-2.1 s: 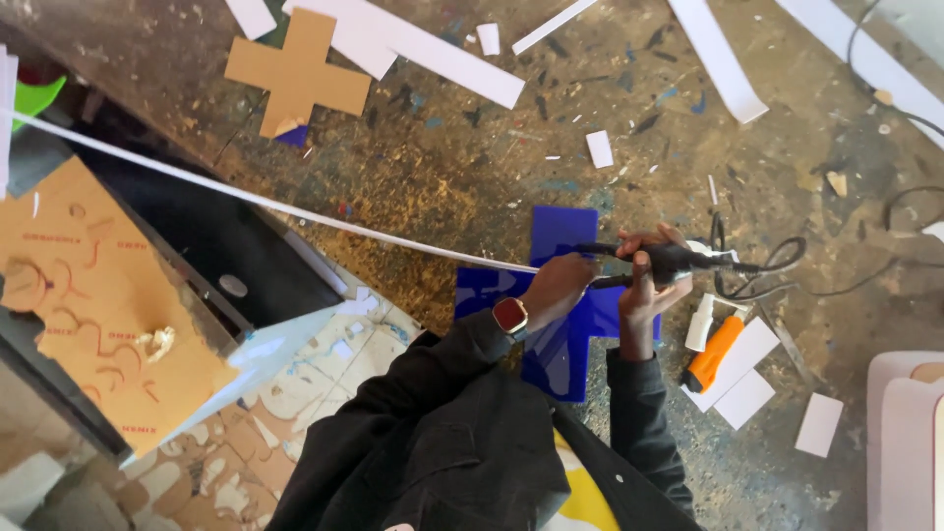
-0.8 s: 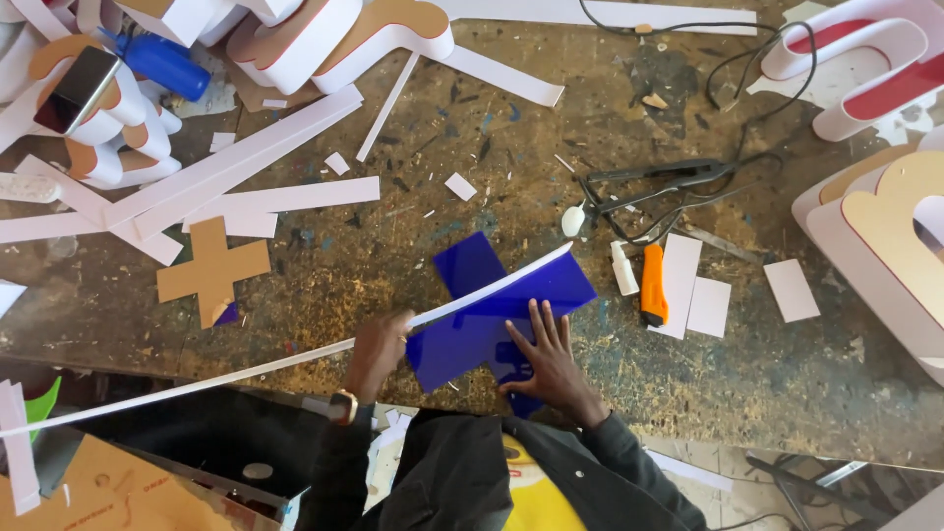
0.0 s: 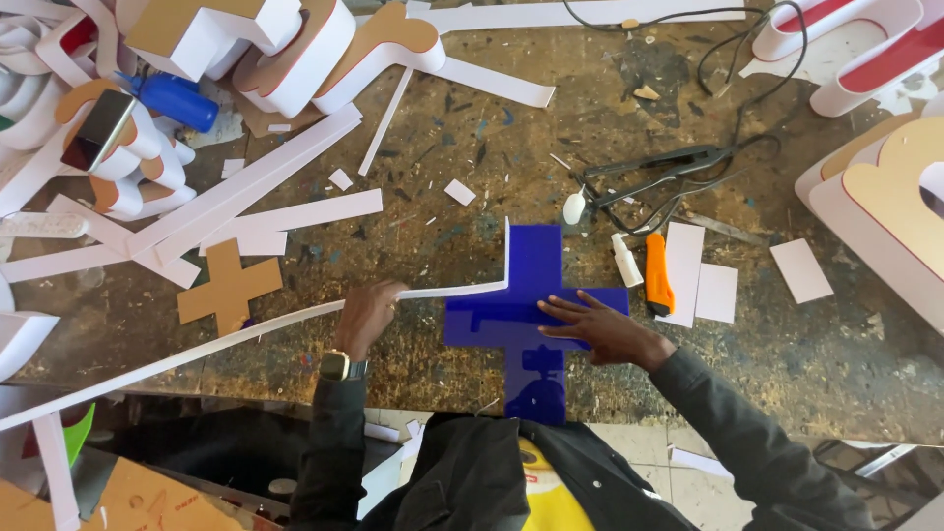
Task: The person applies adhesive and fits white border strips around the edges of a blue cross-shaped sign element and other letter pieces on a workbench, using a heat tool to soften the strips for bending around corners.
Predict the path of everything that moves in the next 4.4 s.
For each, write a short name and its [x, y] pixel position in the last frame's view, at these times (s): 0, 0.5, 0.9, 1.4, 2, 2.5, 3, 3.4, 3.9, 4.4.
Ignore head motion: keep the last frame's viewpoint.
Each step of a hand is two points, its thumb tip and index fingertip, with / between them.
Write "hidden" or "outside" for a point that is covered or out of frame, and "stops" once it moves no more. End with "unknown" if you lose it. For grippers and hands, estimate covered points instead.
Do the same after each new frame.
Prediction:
blue acrylic cross: [534, 319] [555, 312] [564, 311] stops
long white border strip: [273, 323] [299, 329] [320, 322] [348, 321] [353, 316] [362, 315] [370, 335] [369, 334] [370, 332] [372, 317]
left hand: [391, 303]/[412, 293] [469, 303]/[470, 289] [459, 303]/[463, 295] [466, 306]/[469, 303] [461, 308]/[461, 305] [461, 302]/[462, 291] [455, 299]/[455, 296] [455, 298]/[455, 294] [492, 298]/[491, 293] [498, 291]/[498, 286]
right hand: [598, 353]/[541, 332] [521, 321]/[545, 285] [523, 323]/[542, 280] [535, 307]/[545, 291] [535, 306]/[546, 290] [521, 296]/[519, 287] [539, 310]/[527, 296] [539, 311]/[527, 295] [538, 300]/[522, 288] [562, 321]/[569, 312]

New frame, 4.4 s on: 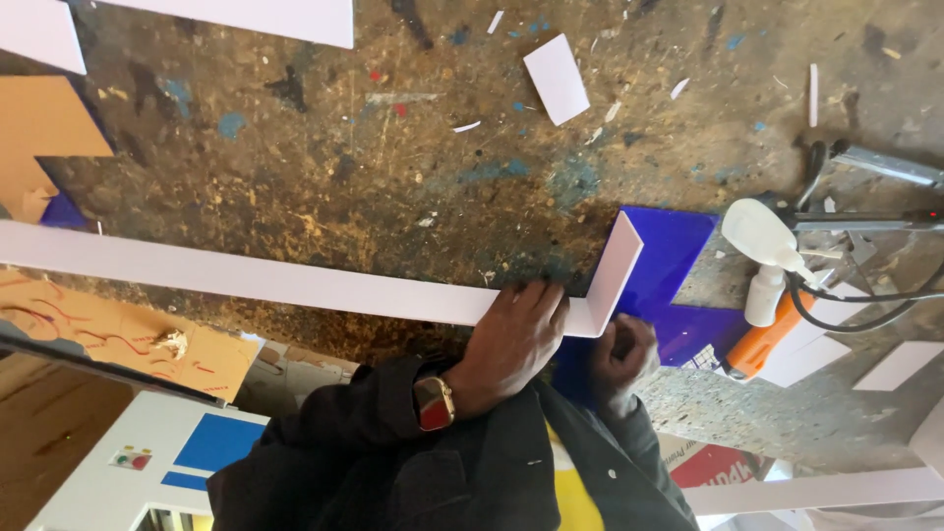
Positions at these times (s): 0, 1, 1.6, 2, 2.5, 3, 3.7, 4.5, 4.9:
long white border strip: [332, 289] [331, 276] [282, 301] [220, 312] [207, 330] [212, 344] [210, 345] [221, 335] [222, 345]
white glue bottle with needle tip: [763, 236] [763, 236] [763, 236] [769, 246] [630, 396] [590, 390] [588, 399] [603, 417] [603, 425]
right hand: [609, 324]/[625, 318] [598, 317]/[597, 320] [602, 330]/[605, 327] [735, 274]/[821, 287] [608, 418]/[624, 399] [567, 402]/[583, 393] [563, 395]/[581, 390] [574, 397]/[591, 393] [574, 397]/[589, 391]

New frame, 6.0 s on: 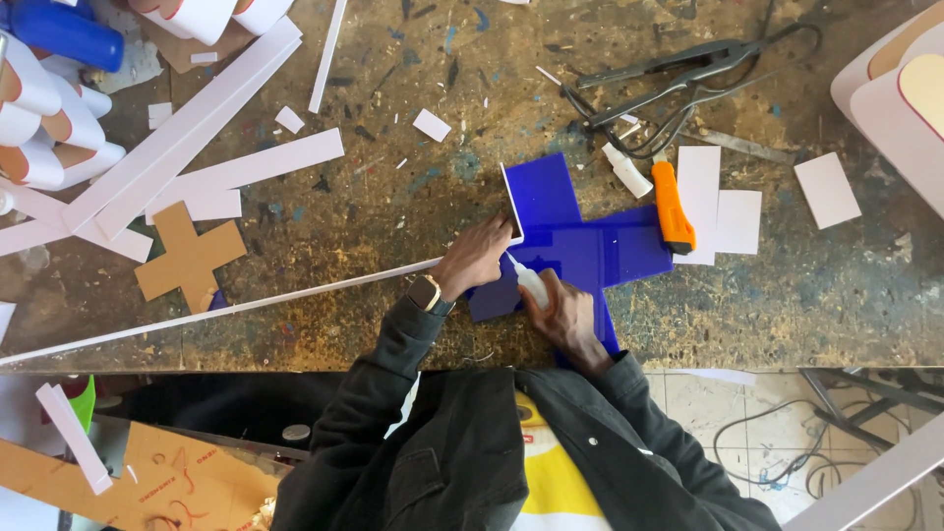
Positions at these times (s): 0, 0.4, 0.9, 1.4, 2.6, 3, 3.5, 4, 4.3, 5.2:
long white border strip: [288, 295] [289, 297] [282, 301] [292, 295] [291, 295] [293, 295] [308, 279] [329, 262] [333, 263] [344, 295]
white glue bottle with needle tip: [531, 283] [566, 279] [586, 169] [562, 180] stops
small white spray bottle: [627, 171] [627, 171] [627, 171] [613, 193] [566, 278] [577, 266] [621, 234] stops
left hand: [486, 254]/[514, 224] [485, 255]/[510, 227] [488, 257]/[509, 233] [486, 252]/[508, 229] [486, 248]/[504, 232] [485, 250]/[503, 233] [486, 248]/[503, 232] [494, 236]/[496, 235] [486, 237]/[483, 233] [444, 260]/[443, 248]
right hand: [516, 292]/[536, 289] [550, 281]/[568, 281] [591, 187]/[610, 160] [614, 209]/[631, 177] [547, 269]/[554, 280] [560, 258]/[571, 264] [511, 271]/[532, 249] [512, 276]/[529, 257] [514, 277]/[535, 265] [525, 249]/[505, 235]

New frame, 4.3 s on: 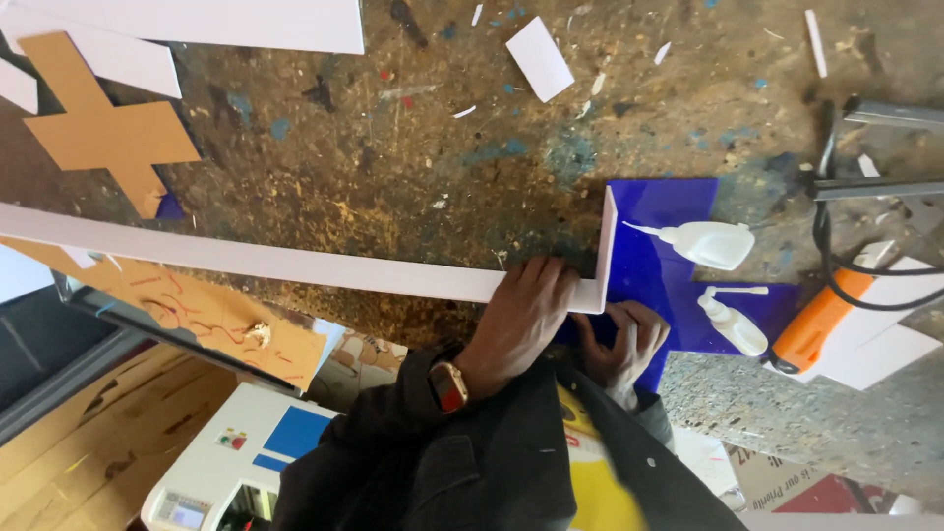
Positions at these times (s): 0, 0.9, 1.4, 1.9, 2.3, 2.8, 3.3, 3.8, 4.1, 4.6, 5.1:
long white border strip: [339, 271] [350, 278] [362, 284] [362, 285] [362, 289] [360, 291] [349, 291] [304, 309] [274, 327] [261, 339] [257, 344]
white glue bottle with needle tip: [710, 243] [710, 243] [710, 243] [710, 243] [710, 243] [710, 243] [710, 243] [710, 243] [710, 243] [694, 340] [562, 353]
left hand: [564, 289]/[563, 280] [494, 280]/[497, 262] [481, 284]/[485, 271] [481, 281]/[487, 266] [484, 287]/[488, 269] [486, 288]/[490, 269] [478, 283]/[490, 274] [477, 285]/[488, 286] [485, 294]/[488, 296] [497, 295]/[495, 292] [499, 296]/[496, 291]
right hand: [573, 313]/[607, 308] [608, 326]/[589, 282] [610, 326]/[595, 281] [606, 331]/[597, 282] [607, 331]/[597, 281] [610, 328]/[597, 280] [604, 319]/[579, 277] [602, 311]/[587, 289] [646, 303]/[673, 270] [666, 380]/[696, 360] [546, 373]/[564, 363]

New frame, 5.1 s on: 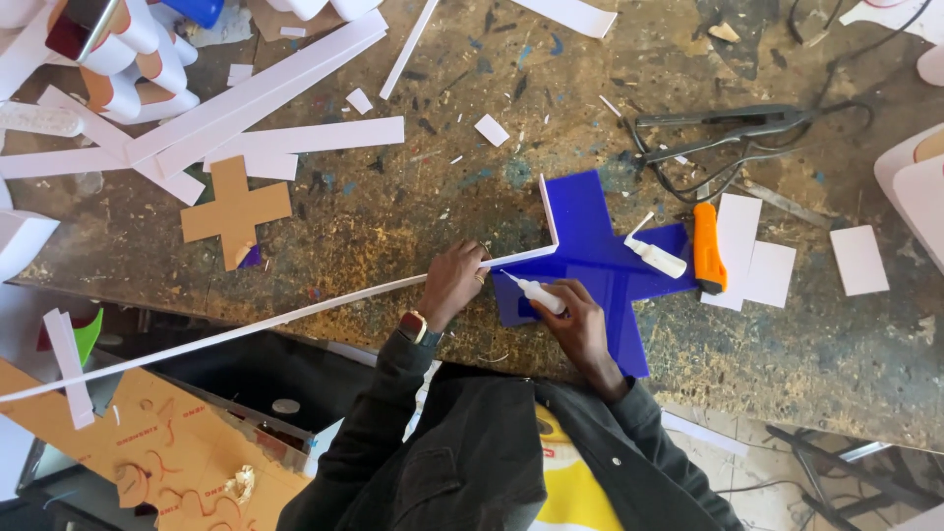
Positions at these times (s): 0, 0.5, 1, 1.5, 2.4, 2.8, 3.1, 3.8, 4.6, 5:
long white border strip: [302, 311] [305, 313] [302, 312] [301, 312] [345, 299] [313, 307] [304, 315] [304, 316] [309, 311] [315, 310]
white glue bottle with needle tip: [540, 295] [535, 294] [538, 295] [569, 292] [633, 182] [649, 178] stops
small white spray bottle: [659, 258] [659, 258] [659, 258] [659, 258] [655, 255] [652, 254] [558, 303] [559, 310] [632, 284] [649, 289]
right hand: [530, 302]/[541, 287] [526, 300]/[532, 287] [531, 301]/[534, 289] [560, 296]/[569, 285] [624, 204]/[670, 190] [643, 264]/[646, 249] [552, 304]/[552, 301] [541, 305]/[550, 318] [616, 280]/[628, 283] [631, 287]/[652, 283]

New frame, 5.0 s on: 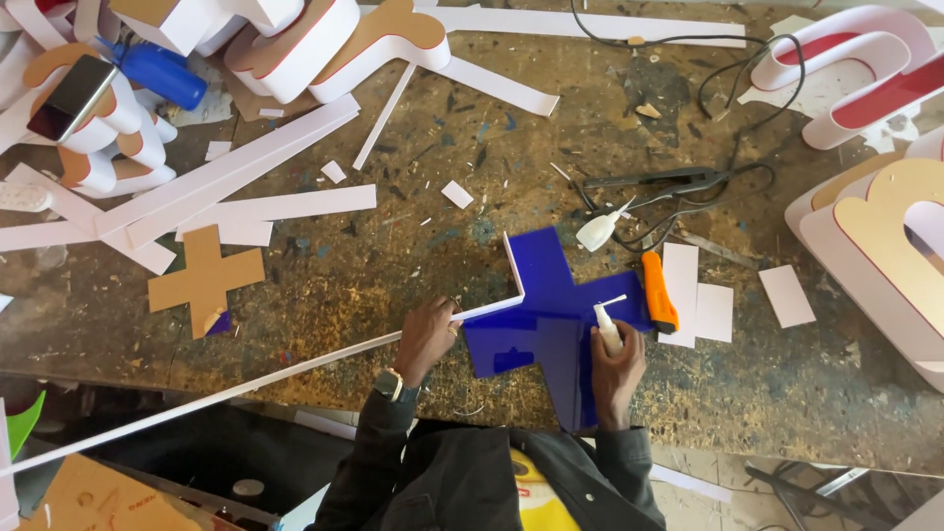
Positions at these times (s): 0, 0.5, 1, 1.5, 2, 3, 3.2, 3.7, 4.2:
blue acrylic cross: [555, 319] [555, 319] [555, 319] [555, 319] [555, 319] [573, 297] stops
long white border strip: [288, 370] [302, 368] [326, 355] [301, 362] [299, 365] [310, 340] [312, 339] [310, 339] [297, 339]
small white spray bottle: [609, 330] [609, 289] [617, 249] stops
left hand: [460, 325]/[457, 319] [460, 324]/[455, 321] [454, 320]/[451, 317] [460, 320]/[455, 315] [465, 323]/[461, 319] [471, 299]/[469, 295] stops
right hand: [593, 329]/[611, 325] [592, 291]/[611, 282] [598, 291]/[629, 266] [507, 383]/[508, 341] [503, 367]/[510, 337] [516, 343]/[523, 314] [515, 342]/[523, 314] [589, 253]/[588, 245] [648, 152]/[684, 173]

